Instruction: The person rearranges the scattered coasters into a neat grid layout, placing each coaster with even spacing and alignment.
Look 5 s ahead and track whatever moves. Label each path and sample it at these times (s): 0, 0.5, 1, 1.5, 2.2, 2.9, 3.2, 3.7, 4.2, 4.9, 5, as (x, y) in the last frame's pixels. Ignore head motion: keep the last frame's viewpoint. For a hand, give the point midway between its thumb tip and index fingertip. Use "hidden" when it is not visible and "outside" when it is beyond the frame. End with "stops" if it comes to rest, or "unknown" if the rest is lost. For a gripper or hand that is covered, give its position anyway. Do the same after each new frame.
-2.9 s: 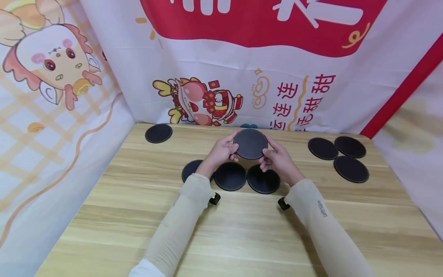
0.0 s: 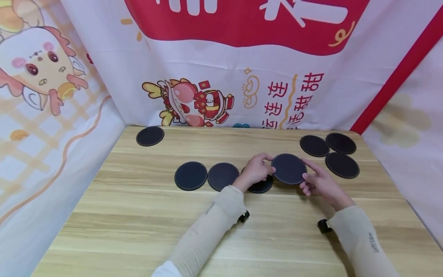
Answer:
round black coaster: (289, 168) (293, 175) (291, 178) (290, 179) stops
round black coaster: (150, 136) (150, 136) (150, 136) (150, 136) (150, 136) (150, 136) (149, 136) (173, 138) (179, 140) (184, 134) (185, 132)
left hand: (272, 165) (275, 170) (273, 171) (273, 171) (271, 169) (186, 136) (164, 137) (166, 133) (171, 140) (174, 134) (175, 133)
right hand: (299, 166) (302, 172) (300, 176) (298, 178) (298, 177) (276, 154) (258, 151) (222, 145) (188, 145) (195, 132) (196, 131)

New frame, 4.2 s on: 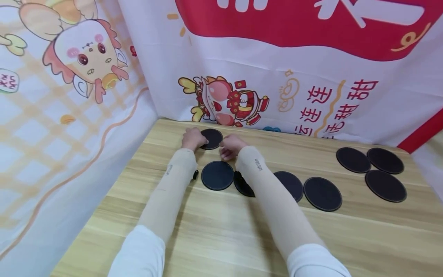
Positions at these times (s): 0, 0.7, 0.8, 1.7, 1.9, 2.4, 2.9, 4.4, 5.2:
round black coaster: (210, 138) (216, 132) (217, 132) (226, 132) (227, 134) (229, 139) (230, 145) (218, 196) (207, 216)
left hand: (200, 137) (204, 132) (205, 131) (213, 126) (214, 127) (214, 131) (214, 137) (203, 186) (195, 207)
right hand: (218, 144) (225, 132) (227, 131) (235, 127) (236, 130) (238, 133) (239, 140) (230, 188) (217, 210)

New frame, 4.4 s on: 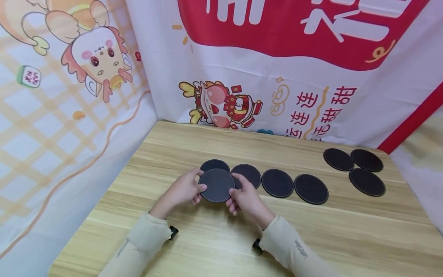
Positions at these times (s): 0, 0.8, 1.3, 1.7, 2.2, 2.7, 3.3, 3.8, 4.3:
round black coaster: (217, 185) (205, 204) (203, 201) (202, 200) (203, 198) (206, 198) (231, 189) stops
round black coaster: (338, 159) (338, 159) (338, 159) (338, 159) (338, 159) (338, 159) (338, 159) (318, 156) (300, 153)
left hand: (203, 179) (194, 200) (194, 198) (196, 195) (196, 193) (203, 188) (261, 162) (282, 156) (279, 150)
right hand: (227, 181) (215, 202) (215, 198) (215, 197) (215, 196) (218, 193) (291, 163) unknown

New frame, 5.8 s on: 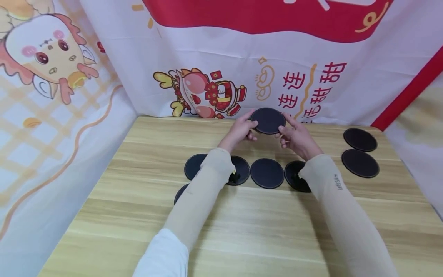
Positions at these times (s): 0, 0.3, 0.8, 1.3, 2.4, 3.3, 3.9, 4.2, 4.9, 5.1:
round black coaster: (268, 121) (266, 120) (262, 125) (260, 133) (249, 156) (240, 180) (236, 191) (236, 195) (234, 202) (234, 202)
left hand: (253, 115) (252, 113) (247, 118) (244, 126) (234, 148) (224, 172) (219, 185) (219, 188) (219, 194) (219, 194)
right hand: (278, 119) (275, 117) (271, 122) (269, 128) (262, 151) (252, 175) (247, 188) (246, 191) (243, 199) (243, 200)

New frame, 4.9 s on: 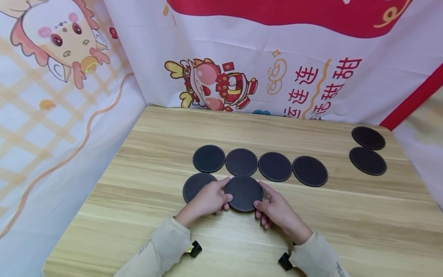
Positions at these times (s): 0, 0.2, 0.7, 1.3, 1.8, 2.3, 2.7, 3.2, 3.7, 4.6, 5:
round black coaster: (368, 161) (368, 161) (368, 161) (368, 161) (368, 161) (368, 161) (368, 161) (368, 161) (345, 150) (288, 134) (284, 132)
left hand: (228, 185) (228, 186) (228, 187) (229, 183) (228, 183) (228, 183) (242, 186) (268, 152) (271, 141) (273, 132) (270, 132)
right hand: (252, 191) (253, 192) (253, 193) (249, 193) (245, 195) (241, 200) (247, 199) (333, 158) (325, 149) (293, 139) (289, 135)

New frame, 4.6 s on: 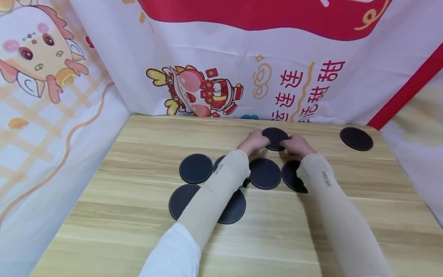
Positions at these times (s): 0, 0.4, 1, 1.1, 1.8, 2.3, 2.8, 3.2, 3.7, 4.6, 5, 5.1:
round black coaster: (276, 138) (271, 137) (266, 126) (266, 124) (267, 136) (265, 150) (266, 177) (264, 188) (266, 198) (268, 205) (267, 208) (268, 209)
left hand: (261, 137) (258, 137) (250, 127) (250, 124) (249, 128) (247, 142) (247, 165) (247, 177) (250, 187) (251, 196) stops
right hand: (281, 143) (278, 139) (275, 125) (274, 122) (277, 132) (276, 148) (278, 173) (276, 185) (277, 195) (277, 202) stops

